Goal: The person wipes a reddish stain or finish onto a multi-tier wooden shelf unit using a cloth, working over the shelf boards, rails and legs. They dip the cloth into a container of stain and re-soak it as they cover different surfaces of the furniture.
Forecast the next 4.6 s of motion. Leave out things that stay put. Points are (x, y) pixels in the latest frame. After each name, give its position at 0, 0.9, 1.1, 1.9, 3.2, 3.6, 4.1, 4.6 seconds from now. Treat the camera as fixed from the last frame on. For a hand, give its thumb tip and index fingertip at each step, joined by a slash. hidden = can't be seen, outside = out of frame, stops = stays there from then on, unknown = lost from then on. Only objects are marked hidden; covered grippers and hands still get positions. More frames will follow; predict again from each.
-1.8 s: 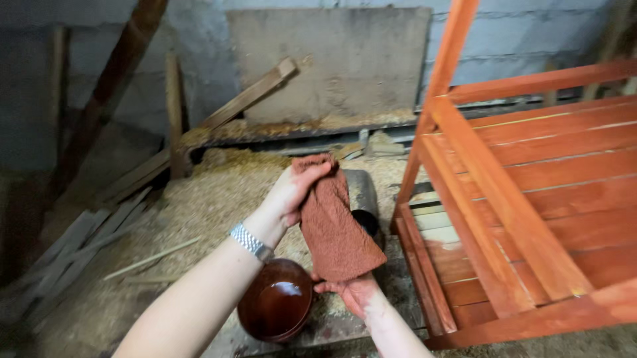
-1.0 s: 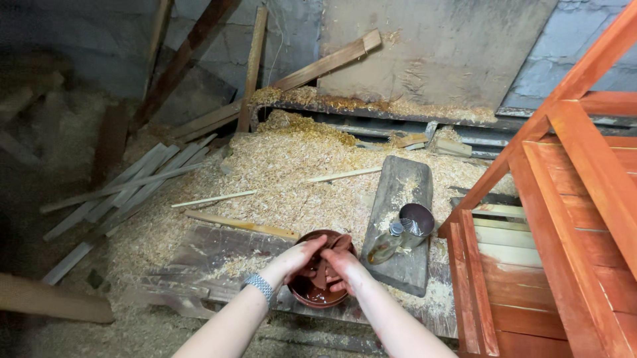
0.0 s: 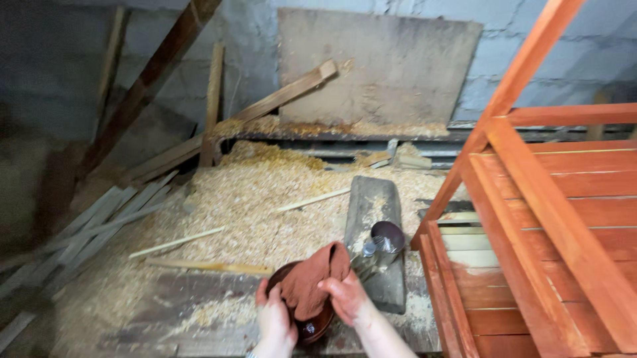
reddish-brown stained cloth: (314, 279) (309, 300) (312, 301) (311, 302) (396, 250) (420, 189) (469, 145) (498, 130)
left hand: (276, 285)/(267, 277) (284, 262)/(299, 264) (290, 263)/(305, 266) (283, 257)/(291, 263) (403, 234)/(406, 213) (436, 178)/(442, 159) (489, 125)/(485, 121) (509, 130)/(497, 129)
right hand: (322, 285)/(319, 257) (323, 310)/(318, 279) (325, 309)/(319, 280) (332, 320)/(321, 293) (418, 231)/(417, 226) (455, 221)/(450, 208) (435, 244)/(432, 234) (419, 249)/(413, 244)

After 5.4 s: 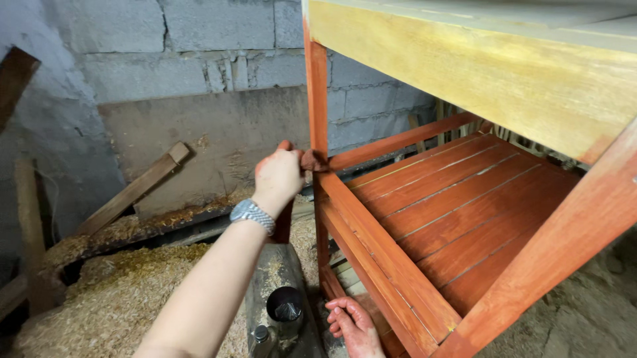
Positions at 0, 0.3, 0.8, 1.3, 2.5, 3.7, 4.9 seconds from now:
reddish-brown stained cloth: (294, 189) (332, 179) (300, 207) (268, 241) (310, 187) (322, 171) (266, 221)
left hand: (299, 172)/(301, 162) (331, 166)/(327, 165) (301, 185)/(302, 178) (291, 202)/(294, 192) (321, 179)/(310, 169) (322, 168)/(317, 168) (278, 189)/(272, 181)
right hand: (336, 310)/(330, 308) (330, 311)/(324, 309) (336, 316)/(330, 313) (321, 281)/(321, 269) (330, 161)/(328, 154) (331, 159)/(333, 158) (347, 140)/(346, 141)

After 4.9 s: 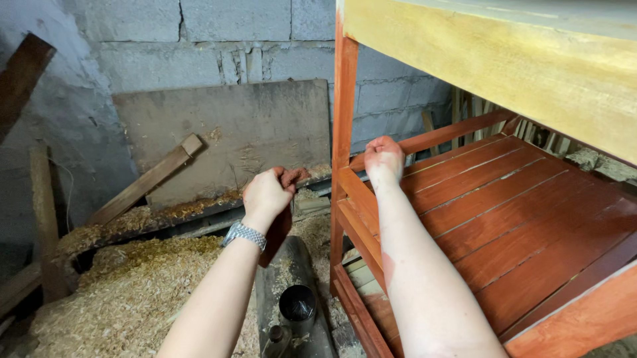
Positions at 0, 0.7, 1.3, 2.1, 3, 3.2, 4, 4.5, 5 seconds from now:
reddish-brown stained cloth: (281, 219) (341, 197) (336, 200) (324, 198) (319, 182) (319, 158) (310, 147) (304, 188) (210, 259)
left hand: (294, 186)/(287, 177) (350, 183)/(331, 153) (340, 193)/(329, 160) (326, 191)/(321, 160) (314, 184)/(319, 156) (310, 164)/(310, 132) (311, 142)/(308, 113) (301, 184)/(302, 159) (201, 247)/(194, 220)
right hand: (366, 139)/(365, 139) (354, 136)/(361, 133) (343, 153)/(346, 146) (352, 150)/(359, 152) (322, 186)/(349, 160) (315, 171)/(352, 149) (316, 146)/(357, 115) (309, 194)/(326, 171) (281, 290)/(293, 246)

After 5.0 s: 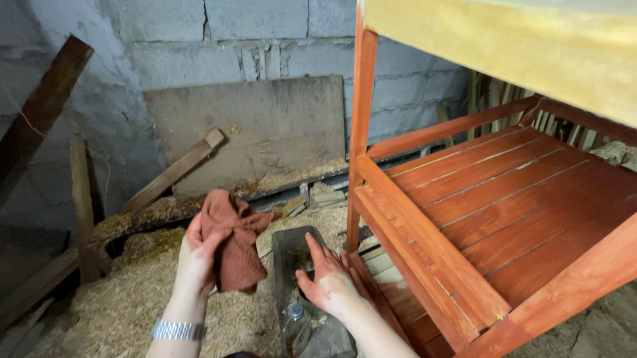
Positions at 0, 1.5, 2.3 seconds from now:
reddish-brown stained cloth: (235, 242) outside hidden
left hand: (226, 230)/(220, 206) outside/(242, 348) (375, 306)/(383, 303)
right hand: (300, 274)/(312, 233) (287, 349)/(286, 341) (451, 355)/(446, 351)

